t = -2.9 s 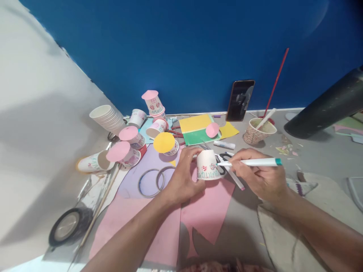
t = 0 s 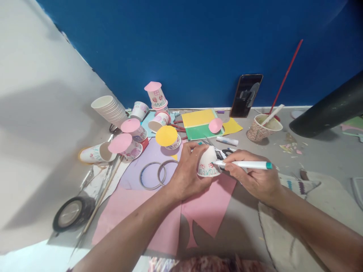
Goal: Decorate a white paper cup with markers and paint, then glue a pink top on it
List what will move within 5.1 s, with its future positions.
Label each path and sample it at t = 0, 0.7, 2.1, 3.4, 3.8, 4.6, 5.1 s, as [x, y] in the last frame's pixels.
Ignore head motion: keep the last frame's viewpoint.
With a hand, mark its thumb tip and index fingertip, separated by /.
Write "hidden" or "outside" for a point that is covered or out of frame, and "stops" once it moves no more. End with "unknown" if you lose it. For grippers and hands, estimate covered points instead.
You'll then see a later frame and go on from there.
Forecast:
white paper cup with flower drawings: [209, 162] [208, 162] [207, 160] [208, 161] [209, 159] [211, 163] [211, 153]
white marker with green end: [243, 164] [244, 167] [243, 170] [242, 169] [253, 161] [229, 152] [240, 142]
left hand: [213, 175]/[212, 149] [213, 176]/[212, 148] [214, 173]/[209, 146] [215, 174]/[211, 147] [214, 171]/[208, 145] [221, 181]/[210, 144] [214, 170]/[205, 142]
right hand: [226, 164]/[224, 166] [226, 167]/[224, 171] [229, 166]/[227, 171] [228, 165]/[226, 169] [236, 158]/[234, 159] [218, 176]/[218, 145] [227, 169]/[230, 131]

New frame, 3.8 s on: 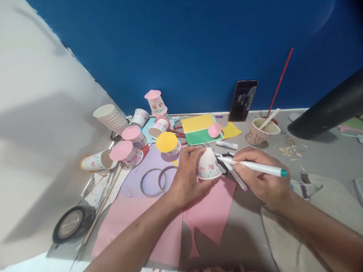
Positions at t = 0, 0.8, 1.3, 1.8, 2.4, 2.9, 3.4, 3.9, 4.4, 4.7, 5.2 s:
white marker with green end: [253, 165] [229, 157] [239, 147] [254, 168] [249, 168] [252, 167] [248, 170] [248, 168] [251, 165] stops
left hand: [215, 176]/[208, 150] [222, 187]/[210, 149] [214, 176]/[205, 147] [206, 173]/[204, 149] [209, 174]/[207, 150] [207, 175]/[207, 151] stops
right hand: [236, 163]/[234, 164] [219, 181]/[217, 151] [227, 175]/[229, 136] [235, 165]/[232, 167] [232, 167]/[231, 171] [233, 166]/[232, 169] [231, 168]/[230, 174] [232, 166]/[230, 170] [234, 163]/[233, 169] stops

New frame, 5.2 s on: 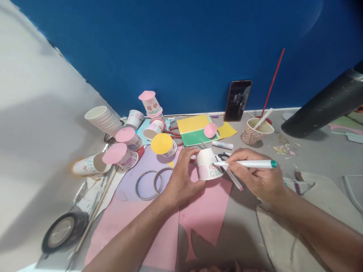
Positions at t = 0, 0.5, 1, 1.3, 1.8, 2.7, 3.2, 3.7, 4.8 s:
white marker with green end: [246, 164] [247, 164] [247, 164] [247, 163] [248, 166] [253, 165] [246, 168] [246, 168] [251, 153]
left hand: [202, 177]/[203, 153] [202, 177]/[202, 153] [205, 177]/[202, 152] [204, 177]/[202, 152] [204, 178]/[202, 152] [206, 178]/[202, 152] [203, 179]/[203, 154] [205, 178]/[203, 153] [202, 177]/[197, 148]
right hand: [229, 163]/[227, 168] [230, 163]/[228, 168] [231, 163]/[229, 170] [231, 163]/[229, 168] [231, 165]/[229, 172] [234, 163]/[233, 170] [229, 167]/[227, 172] [229, 167]/[228, 173] [237, 149]/[233, 152]

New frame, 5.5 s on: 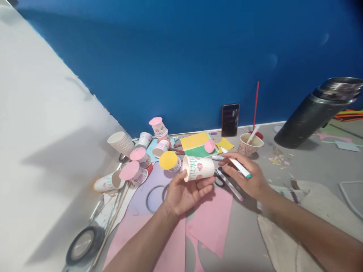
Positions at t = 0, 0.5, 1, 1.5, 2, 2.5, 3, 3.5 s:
white paper cup with flower drawings: [199, 168] [205, 170] [205, 169] [204, 170] [206, 169] [212, 166] [212, 172] [215, 169]
white marker with green end: [237, 164] [229, 169] [228, 170] [227, 171] [229, 168] [236, 165] [235, 163] [235, 160]
left hand: [191, 171]/[203, 169] [191, 166]/[211, 175] [190, 165]/[209, 176] [191, 165]/[209, 176] [190, 164]/[208, 172] [192, 168]/[194, 172] [211, 181]/[207, 186] [214, 183]/[210, 188]
right hand: [224, 168]/[221, 159] [216, 181]/[215, 165] [216, 182]/[214, 166] [216, 182]/[213, 166] [218, 179]/[215, 165] [224, 166]/[220, 163] [225, 163]/[220, 158] [222, 167]/[221, 152]

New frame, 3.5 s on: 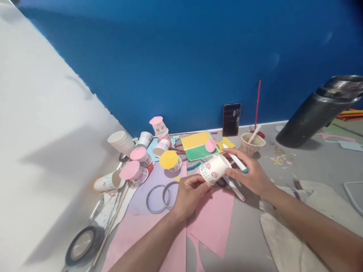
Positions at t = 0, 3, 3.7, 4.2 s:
white paper cup with flower drawings: [216, 168] [203, 181] [199, 177] [209, 175]
white marker with green end: [236, 159] [238, 148] [211, 183] [211, 183]
left hand: [215, 182]/[211, 188] [209, 188]/[199, 162] [189, 175]/[188, 157] [197, 177]/[194, 157]
right hand: [223, 166]/[222, 151] [224, 158]/[217, 148] [221, 179]/[205, 167] [215, 190]/[208, 161]

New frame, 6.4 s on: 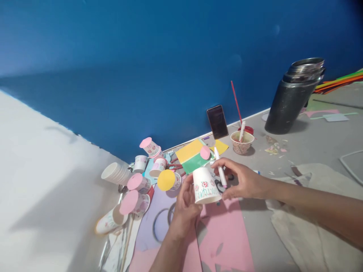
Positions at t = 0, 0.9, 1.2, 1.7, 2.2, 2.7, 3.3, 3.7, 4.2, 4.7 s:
white paper cup with flower drawings: [205, 186] [209, 192] [208, 193] [202, 185] [201, 183] [187, 178] [191, 179] [203, 183] [210, 169] [207, 177]
white marker with pink end: [220, 168] [219, 170] [219, 176] [229, 160] [227, 156] [220, 184] [219, 195] stops
left hand: [204, 205]/[195, 174] [206, 205]/[195, 175] [201, 206]/[199, 177] [202, 199]/[191, 174] [205, 198]/[188, 176] [197, 186]/[174, 176] [197, 188]/[175, 172] [209, 196]/[190, 172] [201, 187]/[196, 185] [206, 191]/[208, 191]
right hand: [220, 200]/[210, 169] [220, 206]/[207, 176] [222, 210]/[205, 173] [224, 165]/[217, 165] [224, 157]/[222, 161] [224, 189]/[210, 185] [242, 171]/[244, 173] [228, 186]/[217, 164] [219, 181]/[213, 158] [218, 185]/[210, 165]

